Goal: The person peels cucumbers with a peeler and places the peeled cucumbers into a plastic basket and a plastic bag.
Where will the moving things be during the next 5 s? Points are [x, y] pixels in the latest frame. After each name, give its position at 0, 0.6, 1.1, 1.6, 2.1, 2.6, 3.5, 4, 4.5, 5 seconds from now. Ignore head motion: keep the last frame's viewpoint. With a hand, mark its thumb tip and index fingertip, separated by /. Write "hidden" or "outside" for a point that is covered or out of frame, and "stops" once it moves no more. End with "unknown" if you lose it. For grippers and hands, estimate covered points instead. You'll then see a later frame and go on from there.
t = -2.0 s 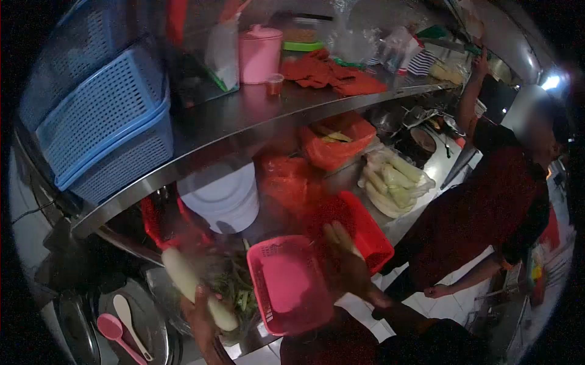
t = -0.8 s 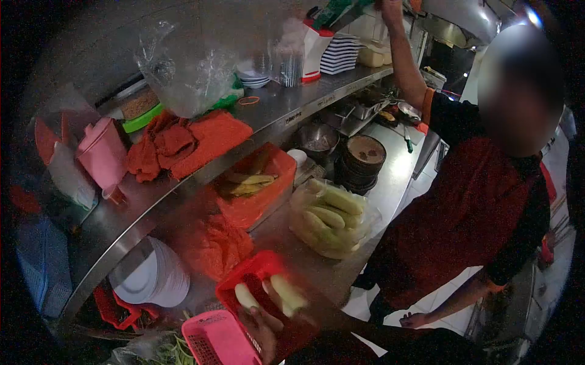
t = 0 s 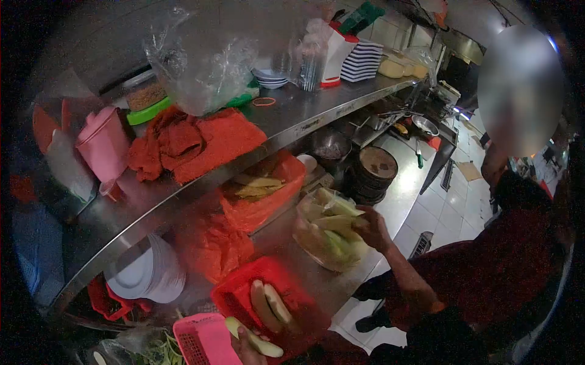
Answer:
peeled cucumber: [253, 339] [246, 344] [241, 349] [251, 324] [265, 335] [255, 342] [262, 341] [287, 341] [276, 342] [271, 345]
peeled cucumber: [340, 223] [372, 253] [359, 266] [266, 329] [256, 347] [247, 355] [252, 355] [264, 351] [255, 353] [250, 355]
peeled cucumber: hidden hidden hidden hidden [325, 221] [372, 219] [327, 282] [273, 344] [265, 348] [259, 351]
left hand: [239, 326]/[241, 324] [232, 333]/[234, 329] [226, 339]/[230, 335] [229, 333]/[248, 318] [253, 334]/[259, 326] [243, 344]/[247, 331] [245, 344]/[251, 330] [255, 334]/[265, 322] [247, 337]/[257, 324] [242, 340]/[252, 325]
right hand: [349, 226]/[351, 211] [369, 237]/[370, 230] [354, 257]/[354, 244] [268, 328]/[263, 304] [322, 235]/[323, 224] [398, 192]/[381, 190] [332, 250]/[320, 259] [268, 304]/[265, 283] [339, 212]/[348, 201] [381, 230]/[376, 226]

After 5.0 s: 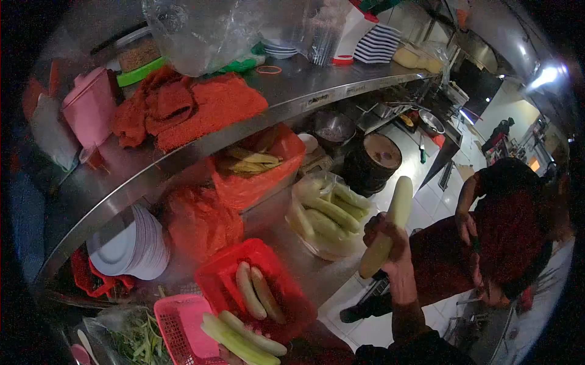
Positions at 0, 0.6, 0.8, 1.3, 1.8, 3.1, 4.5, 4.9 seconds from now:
peeled cucumber: [254, 335] [256, 336] [252, 338] [247, 340] [236, 344] [238, 340] [255, 329] hidden
peeled cucumber: [241, 340] [241, 342] [238, 342] [229, 344] [224, 352] [218, 345] [241, 336] [264, 311]
peeled cucumber: [387, 227] [351, 250] [345, 248] [335, 266] [290, 287] [232, 294] stops
left hand: [224, 328]/[236, 312] [222, 329]/[234, 312] [219, 328]/[231, 311] [215, 327]/[229, 309] [192, 350]/[207, 323] [225, 294]/[238, 273] [240, 288]/[251, 268] [228, 305]/[239, 283]
right hand: [385, 223]/[379, 218] [365, 237]/[347, 232] [349, 250]/[335, 239] [323, 275]/[319, 266] [269, 297]/[267, 292] [345, 218]/[347, 202] [328, 201]/[328, 190] [329, 197]/[330, 181]

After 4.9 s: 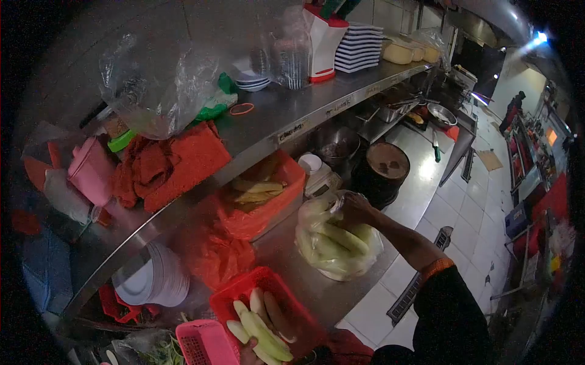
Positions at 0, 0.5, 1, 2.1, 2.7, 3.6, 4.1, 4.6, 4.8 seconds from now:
peeled cucumber: [266, 337] [258, 337] outside outside outside [272, 351] outside hidden hidden
peeled cucumber: [331, 212] [336, 247] [260, 326] [275, 340] [282, 360] [274, 346] [251, 360] hidden hidden
left hand: [230, 332]/[245, 311] [238, 320]/[255, 299] [227, 355]/[253, 335] [240, 357]/[265, 338] [242, 330]/[254, 308] [258, 349]/[266, 335] outside/[242, 347] [339, 282]/[331, 273] [363, 237]/[347, 234]
right hand: [335, 219]/[335, 202] [361, 212]/[345, 206] [244, 310]/[241, 302] [255, 316]/[254, 301] [290, 252]/[294, 235] [271, 348]/[264, 327] [270, 353]/[265, 336] [343, 307]/[346, 250] [386, 252]/[376, 217]

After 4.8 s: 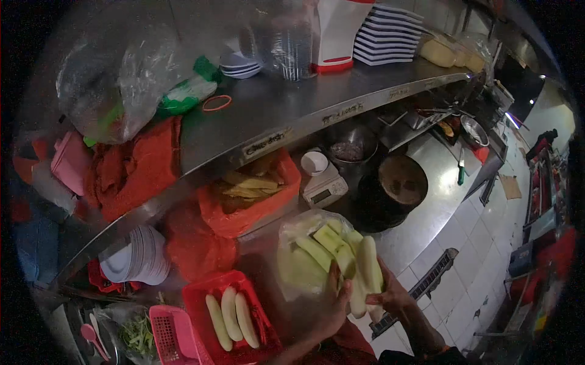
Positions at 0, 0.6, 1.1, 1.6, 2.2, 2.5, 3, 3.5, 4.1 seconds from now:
peeled cucumber: hidden hidden hidden hidden hidden hidden [346, 279] [348, 278] [404, 352]
left hand: [343, 278]/[329, 263] [300, 211]/[298, 205] [297, 218]/[296, 213] [316, 278]/[310, 259] [228, 313]/[220, 302] [319, 303]/[311, 279] [342, 313]/[337, 306] [346, 314]/[342, 301] [374, 343]/[378, 318]
right hand: [363, 302]/[369, 251] [337, 292]/[333, 231] [311, 265]/[316, 225] [378, 280]/[377, 273] [363, 306]/[361, 295] [360, 306]/[355, 296] [343, 287]/[356, 273] [346, 286]/[358, 270] [387, 364]/[396, 341]

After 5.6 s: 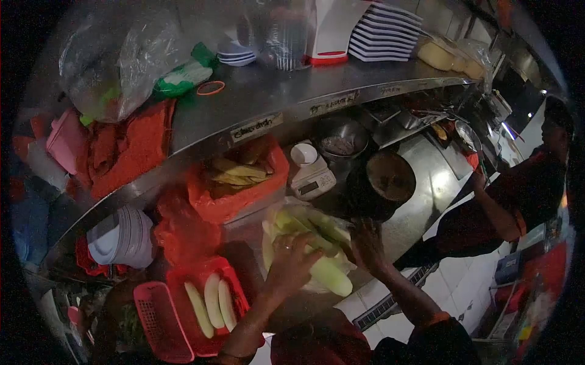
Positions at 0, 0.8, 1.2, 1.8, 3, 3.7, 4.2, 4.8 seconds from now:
peeled cucumber: hidden [329, 229] [380, 240] [364, 266] [230, 292] [201, 318] stops
yellow-green cucumber: hidden hidden [243, 227] [243, 227] [243, 227] [220, 237] [366, 348] [370, 343]
left hand: [310, 265]/[322, 251] [310, 275]/[331, 254] [306, 279]/[323, 249] [302, 268]/[298, 244] [224, 309]/[212, 303] [208, 305]/[201, 299] [222, 298]/[231, 282] [235, 294]/[241, 278]
right hand: [350, 242]/[352, 226] [338, 234]/[346, 222] [427, 216]/[408, 201] [404, 229]/[383, 235] [259, 266]/[258, 245] [229, 237]/[227, 227] [289, 357]/[268, 321] [297, 349]/[277, 316]

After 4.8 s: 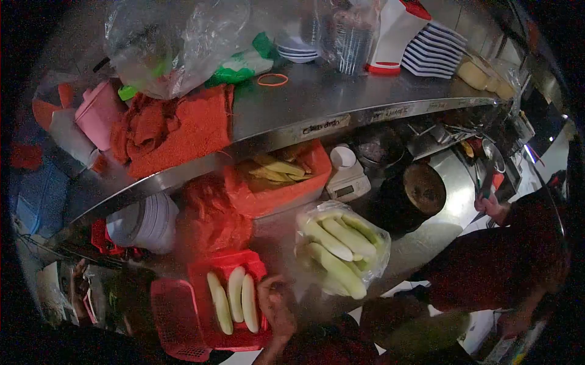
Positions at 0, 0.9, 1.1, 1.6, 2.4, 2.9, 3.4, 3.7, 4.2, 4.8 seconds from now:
yellow-green cucumber: [425, 333] [305, 275] [304, 279] hidden hidden hidden hidden hidden hidden hidden
large peeled cucumber: hidden hidden hidden hidden [367, 252] [427, 259] [396, 280] [400, 306] [368, 294] [381, 300]
left hand: [279, 290]/[282, 275] [317, 277]/[310, 272] [315, 279]/[311, 274] [352, 271]/[354, 249] [363, 278]/[368, 241] [367, 275]/[367, 239] [378, 280]/[374, 277] [378, 313]/[375, 319] [351, 299]/[367, 304] [364, 317]/[367, 311]
right hand: [347, 345]/[333, 312] [367, 265]/[379, 238] [372, 262]/[386, 236] [382, 253]/[380, 238] [376, 252]/[379, 243] [438, 240]/[437, 234] [404, 265]/[399, 254] [391, 291]/[386, 275] [366, 286]/[360, 269] [379, 290]/[378, 267]

